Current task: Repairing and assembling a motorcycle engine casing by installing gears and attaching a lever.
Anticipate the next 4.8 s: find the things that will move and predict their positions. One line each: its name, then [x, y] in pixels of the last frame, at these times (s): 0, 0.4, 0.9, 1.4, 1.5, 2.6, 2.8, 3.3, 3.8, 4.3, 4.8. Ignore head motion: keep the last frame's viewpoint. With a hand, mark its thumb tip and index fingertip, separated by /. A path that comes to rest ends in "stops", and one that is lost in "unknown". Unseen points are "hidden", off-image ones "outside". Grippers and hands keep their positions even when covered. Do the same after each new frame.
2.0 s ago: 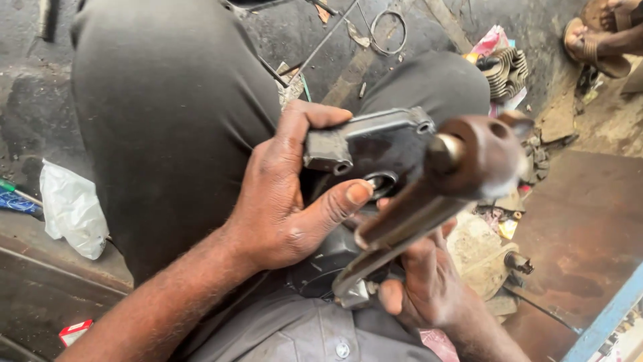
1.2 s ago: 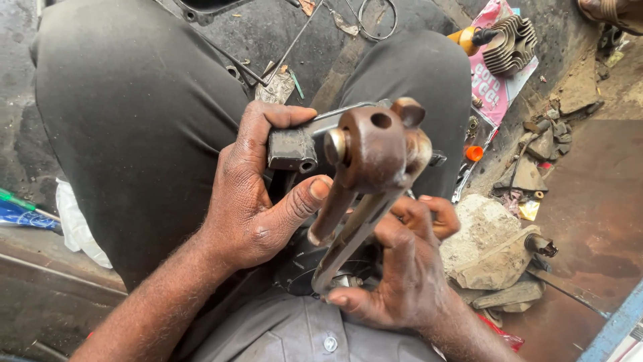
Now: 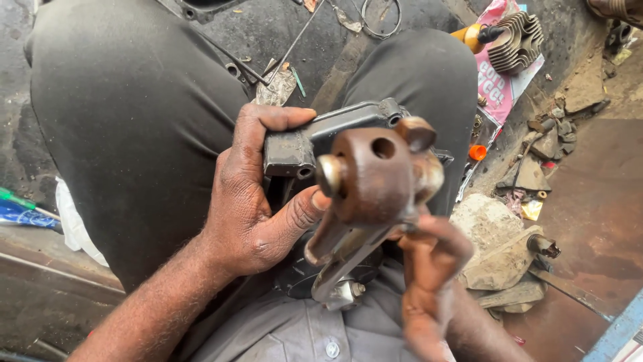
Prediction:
black engine cover with kick-start lever: [337, 206] [342, 209] [341, 208] [312, 219] [312, 219] [318, 226] [311, 227] [323, 227] [322, 232] [319, 220] [338, 218]
left hand: [329, 198]/[301, 129] [325, 195]/[298, 125] [328, 189]/[299, 124] [321, 204]/[295, 132] [324, 206]/[297, 133] [329, 209]/[300, 134] [324, 207]/[299, 131] [334, 209]/[304, 130] [335, 212]/[302, 130] [325, 209]/[303, 129] [312, 242]/[307, 132]
right hand: [430, 353]/[434, 220] [393, 358]/[406, 228] [473, 233]/[473, 223] [391, 259]/[401, 235] [390, 253]/[395, 231] [378, 270]/[389, 264] [404, 288]/[422, 290] outside/[406, 259] [390, 351]/[402, 242] [433, 249]/[431, 220] [374, 242]/[372, 231]

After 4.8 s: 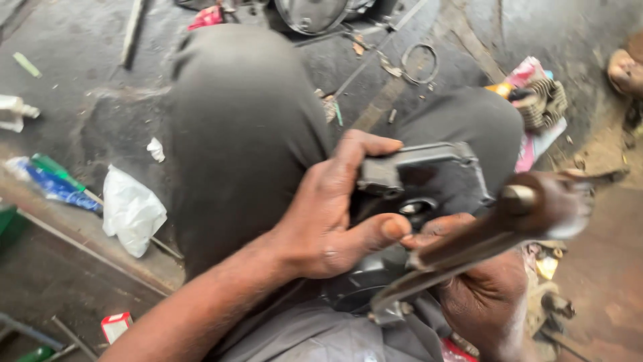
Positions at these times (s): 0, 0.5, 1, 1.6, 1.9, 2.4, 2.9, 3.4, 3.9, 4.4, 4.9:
black engine cover with kick-start lever: [402, 226] [389, 229] [383, 230] [363, 233] [358, 234] [361, 235] [359, 246] [374, 241] [361, 243] [366, 242] [375, 233]
left hand: [410, 227]/[388, 150] [381, 243]/[395, 155] [375, 240]/[390, 158] [369, 242]/[390, 162] [367, 242]/[388, 163] [367, 247]/[388, 163] [356, 240]/[381, 162] [361, 241]/[381, 157] [361, 249]/[381, 162] [358, 242]/[381, 160] [359, 219]/[366, 152]
right hand: [421, 257]/[422, 247] [390, 252]/[391, 243] [382, 270]/[379, 254] [388, 274]/[384, 256] [392, 290]/[394, 270] [379, 308]/[391, 260] [398, 270]/[400, 238] [379, 325]/[369, 246] [386, 339]/[394, 281] [433, 337]/[437, 221] outside/[406, 221]

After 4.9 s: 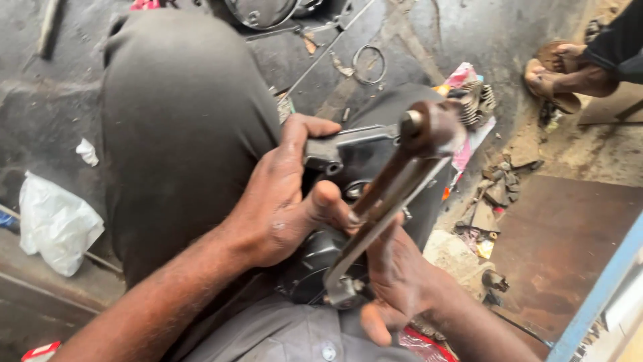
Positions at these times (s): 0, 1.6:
black engine cover with kick-start lever: [347, 211] [440, 227]
right hand: [372, 347]/[377, 199] [468, 313]/[457, 286]

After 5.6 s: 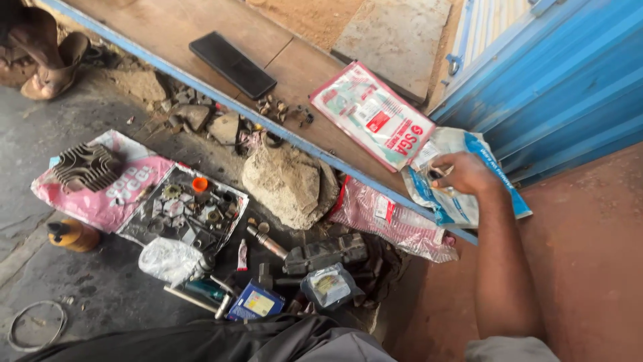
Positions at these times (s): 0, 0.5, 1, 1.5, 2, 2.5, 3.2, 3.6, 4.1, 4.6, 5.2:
black rubber oil seal ring: [436, 174] [370, 248] outside outside hidden hidden outside outside outside outside hidden

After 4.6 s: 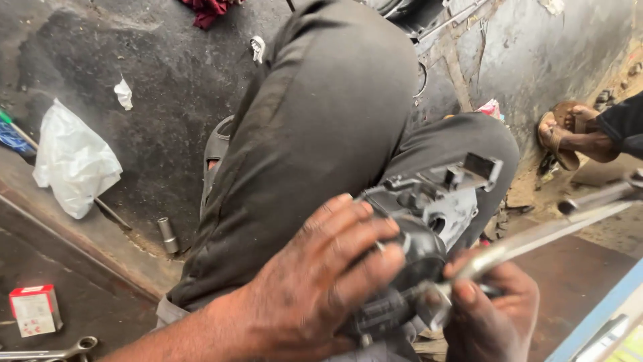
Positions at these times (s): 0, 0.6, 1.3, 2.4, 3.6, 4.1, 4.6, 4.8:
black engine cover with kick-start lever: [407, 246] [410, 249] [413, 257] [481, 171] [476, 167] [465, 184] [467, 183] [448, 196]
black rubber oil seal ring: [489, 291] hidden hidden hidden [562, 207] [514, 185] hidden hidden
left hand: [377, 344]/[392, 247] [403, 330]/[408, 261] [439, 360]/[389, 223] [516, 217]/[373, 70] [509, 129]/[492, 90] [496, 185]/[482, 131] [529, 190]/[507, 137] [486, 158]/[504, 91]
right hand: [477, 292]/[456, 267] [419, 318]/[454, 266] [487, 271]/[466, 254] [642, 236]/[605, 207] [555, 209]/[540, 192] [497, 207]/[496, 160] [453, 214]/[481, 172] [450, 205]/[481, 171]

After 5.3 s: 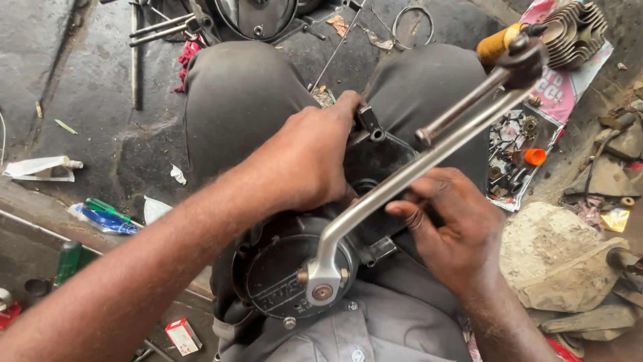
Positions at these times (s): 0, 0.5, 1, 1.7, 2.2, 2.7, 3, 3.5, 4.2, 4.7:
black engine cover with kick-start lever: [332, 221] [343, 233] [345, 236] [348, 236] [351, 235] [352, 235] [359, 231] [362, 227] [374, 223] [384, 225]
black rubber oil seal ring: hidden [374, 204] [376, 209] [376, 204] [378, 207] [379, 205] [388, 201] [389, 197] [391, 199] hidden
left hand: [349, 187]/[352, 112] [365, 217]/[368, 123] [359, 218]/[370, 109] [369, 207]/[375, 118] [357, 212]/[374, 113] [366, 217]/[376, 121] [382, 216]/[413, 91] [393, 189]/[417, 125] [361, 201]/[409, 118] [399, 185]/[420, 152]
right hand: [387, 207]/[398, 181] [387, 219]/[422, 164] [395, 220]/[423, 148] [381, 204]/[411, 145] [392, 218]/[416, 144] [385, 215]/[409, 145] [409, 196]/[415, 177] [419, 194]/[425, 177] [421, 196]/[427, 181] [410, 210]/[415, 189]

